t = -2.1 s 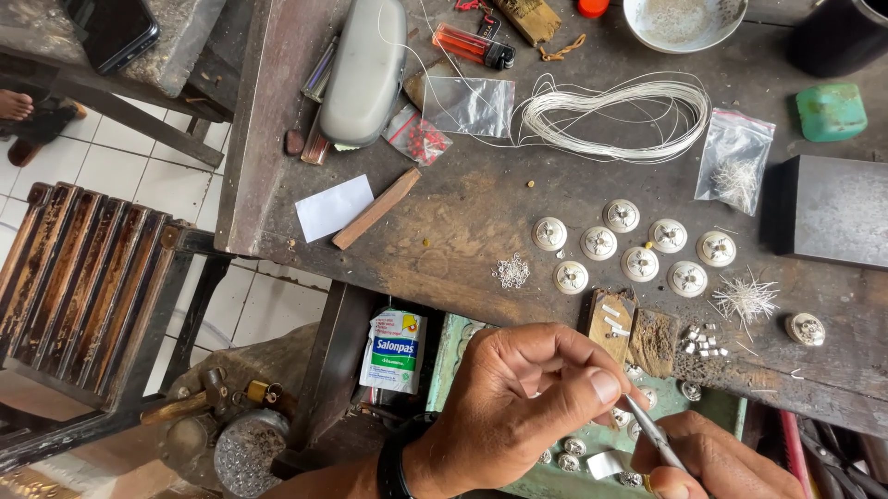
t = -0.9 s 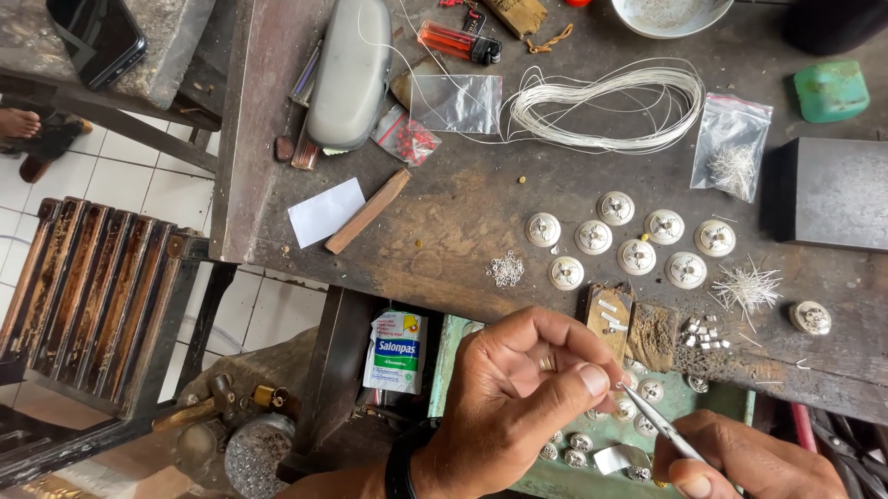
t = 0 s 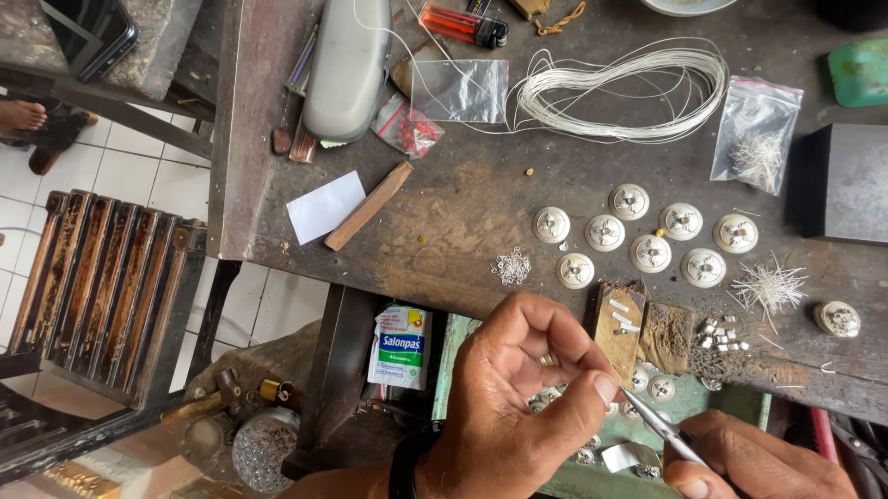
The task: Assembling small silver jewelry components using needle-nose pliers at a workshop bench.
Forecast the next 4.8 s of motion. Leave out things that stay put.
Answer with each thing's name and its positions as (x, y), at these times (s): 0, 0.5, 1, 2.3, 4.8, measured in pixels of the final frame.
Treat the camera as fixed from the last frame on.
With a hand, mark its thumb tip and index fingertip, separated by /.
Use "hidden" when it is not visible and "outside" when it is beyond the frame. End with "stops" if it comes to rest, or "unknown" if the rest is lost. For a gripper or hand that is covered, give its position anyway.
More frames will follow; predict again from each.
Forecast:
steel needle-nose pliers: (673, 438) (699, 444) (703, 446) outside hidden
left hand: (604, 382)/(583, 357) (661, 402)/(670, 388) (666, 404)/(670, 390) (630, 364)/(630, 330) (689, 489)/(691, 497)
right hand: (676, 450)/outside (716, 456)/(700, 486) (727, 455)/outside (880, 428)/outside outside

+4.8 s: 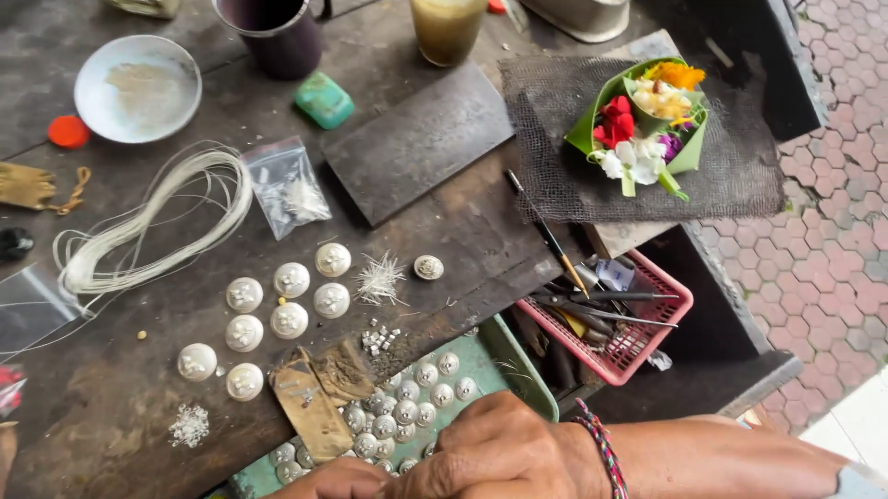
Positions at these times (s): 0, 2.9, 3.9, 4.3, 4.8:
steel needle-nose pliers: hidden (420, 475) outside outside (407, 455)
left hand: (398, 498)/(428, 487) outside outside outside outside
right hand: outside/(466, 497) outside unknown

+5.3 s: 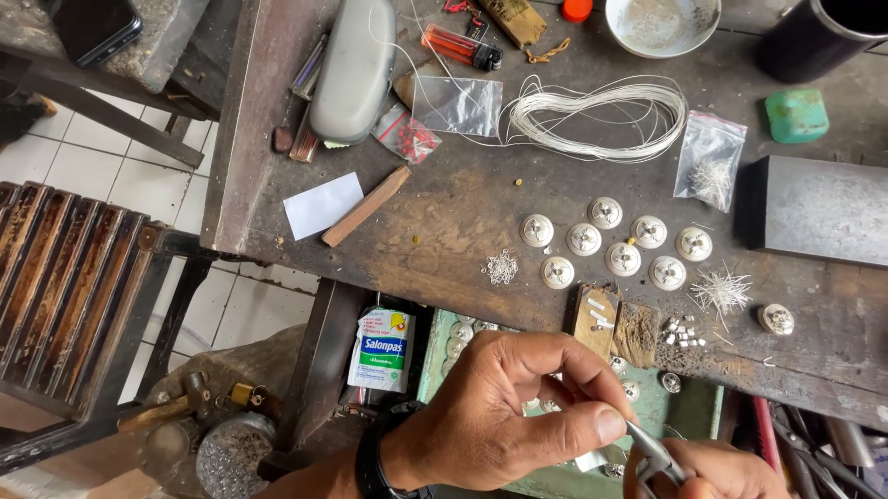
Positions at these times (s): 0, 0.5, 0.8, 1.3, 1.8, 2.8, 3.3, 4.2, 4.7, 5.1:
steel needle-nose pliers: (659, 460) (658, 440) (658, 435) (662, 445) (666, 446) (667, 449) (666, 450) (681, 451) (676, 445) (665, 441)
tiny bent silver wire piece: hidden hidden hidden hidden hidden (615, 404) (618, 406) (633, 411) (636, 400) (630, 394)
left hand: (614, 419)/(621, 412) (623, 413)/(634, 404) (620, 404)/(629, 399) (616, 403)/(625, 398) (612, 397)/(617, 391) (614, 393)/(616, 390) (624, 394)/(628, 392) (633, 417)/(650, 404) (633, 411)/(638, 392) (629, 404)/(635, 390)
right hand: (681, 486)/outside (647, 446)/(654, 451) (645, 438)/(665, 435) (676, 440)/(638, 460) (671, 468)/(660, 469) (679, 476)/(660, 453) (683, 481)/(671, 467) (685, 467)/(682, 497) (671, 436)/outside (654, 439)/outside

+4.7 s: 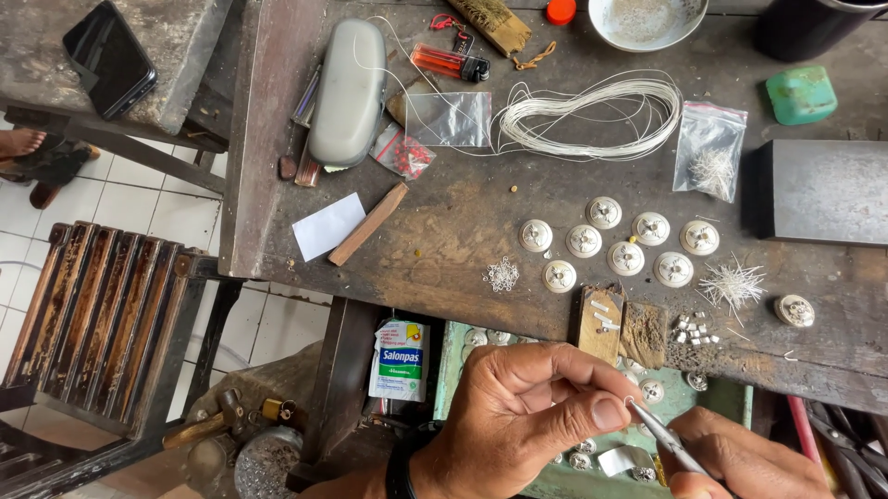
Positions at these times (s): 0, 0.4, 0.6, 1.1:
left hand: (622, 413)/(630, 393) (619, 406)/(626, 391) (614, 407)/(624, 391) (606, 388)/(625, 392)
right hand: (666, 436)/outside (653, 439)/outside (649, 441)/outside (649, 467)/outside

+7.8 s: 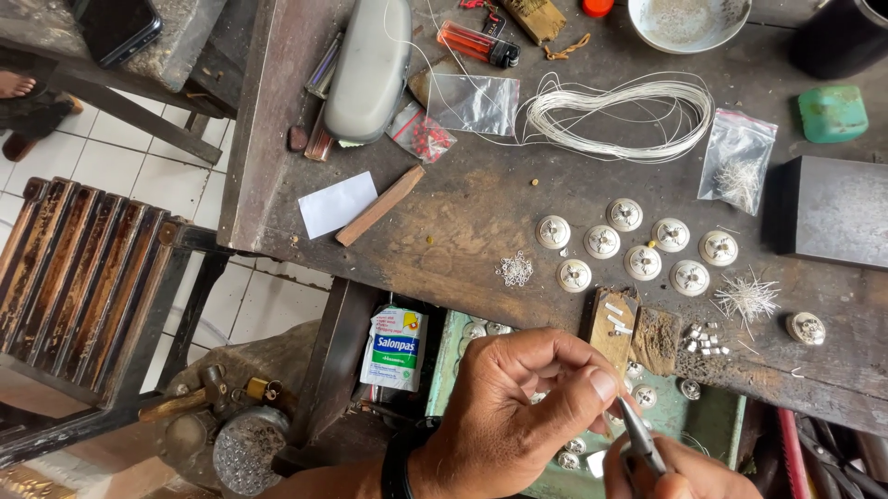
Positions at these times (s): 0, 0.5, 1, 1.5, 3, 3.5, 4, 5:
steel needle-nose pliers: (642, 444) (646, 430) (648, 430) (646, 433) (660, 438) (758, 453) (854, 451) outside
left hand: (608, 378)/(610, 392) (606, 370)/(614, 383) (606, 367)/(613, 385) (605, 367)/(618, 388) (622, 396)/(621, 395) (654, 403)/(659, 388) (684, 399)/(689, 392) (678, 398)/(677, 395)
right hand: (646, 449)/outside (643, 460)/(636, 473) (646, 451)/(643, 474) (644, 452)/(643, 471) (667, 470)/(636, 489) (781, 498)/outside (855, 485)/outside outside

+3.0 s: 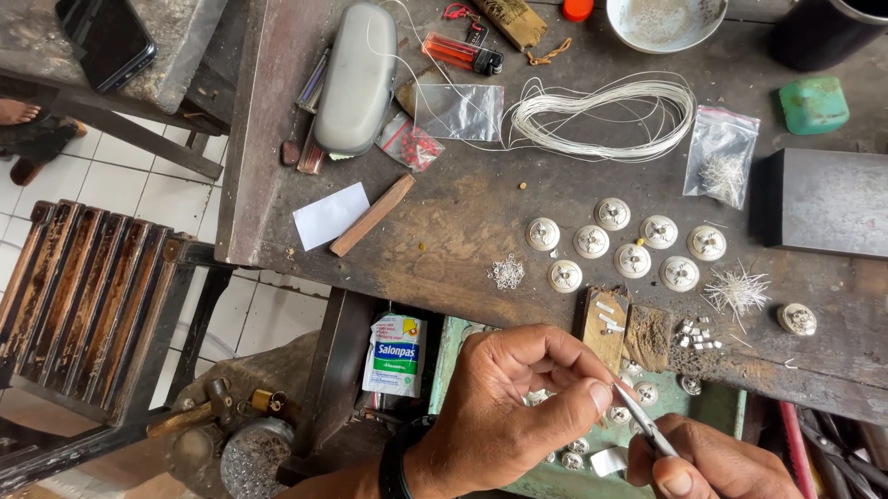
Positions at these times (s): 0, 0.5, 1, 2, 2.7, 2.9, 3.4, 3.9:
steel needle-nose pliers: (652, 432) (747, 444) (849, 440) outside outside (879, 325) outside outside
left hand: (608, 391)/(608, 390) (640, 397)/(646, 383) (671, 393)/(676, 385) (667, 392)/(666, 390) (713, 495)/(705, 488) outside outside outside
right hand: (659, 464)/(633, 484) (770, 488)/(751, 497) (851, 474)/outside outside outside outside/(884, 366) outside outside

